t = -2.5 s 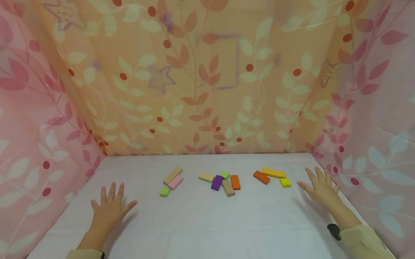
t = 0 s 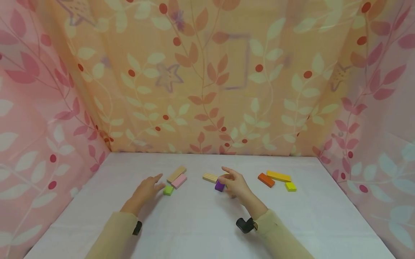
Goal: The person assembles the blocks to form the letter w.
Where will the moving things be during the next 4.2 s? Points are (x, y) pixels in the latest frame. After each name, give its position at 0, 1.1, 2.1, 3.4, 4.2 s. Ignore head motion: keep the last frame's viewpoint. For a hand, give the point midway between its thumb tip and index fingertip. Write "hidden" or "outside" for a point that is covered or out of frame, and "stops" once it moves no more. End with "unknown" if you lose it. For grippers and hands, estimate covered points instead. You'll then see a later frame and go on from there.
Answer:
long plain wooden block: (176, 174) (176, 174) (177, 174) (173, 184) (186, 200)
pink block: (180, 181) (180, 181) (182, 180) (188, 178) (186, 181)
left hand: (161, 181) (167, 179) (168, 181) (168, 196) (187, 208)
right hand: (219, 174) (178, 181) (180, 183) (188, 178) (186, 179)

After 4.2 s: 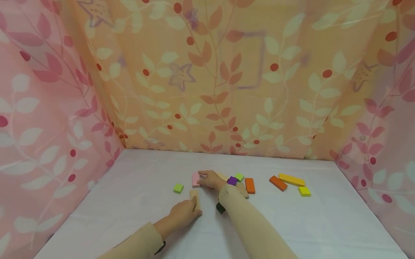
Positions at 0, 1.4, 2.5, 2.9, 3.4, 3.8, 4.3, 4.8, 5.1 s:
small green square block: (178, 189) (178, 189) (178, 189) (180, 188) (194, 178) (207, 187) (211, 204) (212, 216) (210, 217)
left hand: (197, 207) (199, 205) (197, 218) (196, 217) (191, 203) (194, 190) stops
right hand: (197, 178) (195, 180) (177, 190) (179, 189) (195, 181) (207, 190) (212, 208) (212, 219) (210, 218)

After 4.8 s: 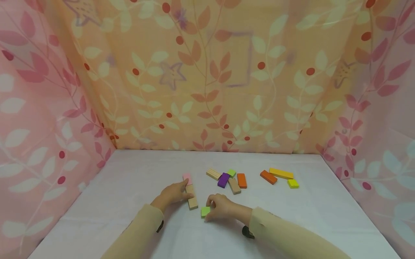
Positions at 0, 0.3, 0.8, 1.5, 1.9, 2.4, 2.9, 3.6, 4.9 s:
purple block: (223, 180) (223, 180) (223, 180) (223, 180) (224, 179) (223, 180) (222, 182) (215, 195) (212, 199)
right hand: (205, 215) (204, 213) (203, 212) (215, 191) (223, 182) (224, 180) (221, 184) (213, 196) (211, 199)

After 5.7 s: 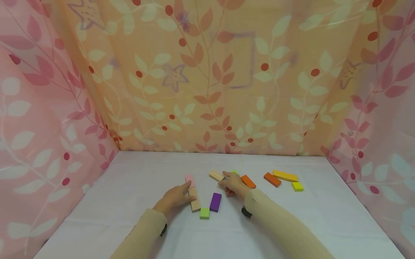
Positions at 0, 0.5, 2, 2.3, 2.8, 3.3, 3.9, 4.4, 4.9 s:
striped light wooden block: (217, 176) (217, 176) (222, 184) stops
right hand: (220, 179) (220, 180) (223, 178) (220, 182) (219, 185) (219, 186) (237, 171) (237, 172) (234, 173)

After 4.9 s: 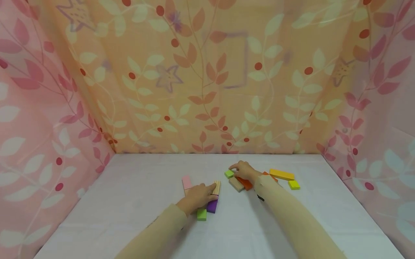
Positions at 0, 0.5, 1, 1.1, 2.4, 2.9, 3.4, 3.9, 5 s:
left hand: (216, 192) (216, 191) (216, 191) (216, 191) (214, 197) (215, 197) (211, 205) stops
right hand: (231, 173) (230, 174) (228, 183) (230, 182) (227, 181) (227, 181) (219, 184) (218, 187) (215, 184)

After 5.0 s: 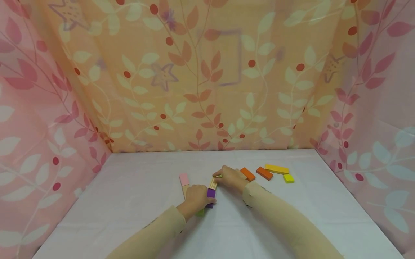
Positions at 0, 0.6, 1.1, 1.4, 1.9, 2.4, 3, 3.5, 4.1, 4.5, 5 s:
left hand: (209, 201) (207, 202) (207, 202) (208, 202) (207, 194) (214, 189) stops
right hand: (212, 181) (211, 180) (211, 181) (211, 182) (222, 173) (223, 178) (222, 177) (225, 177) (241, 176) stops

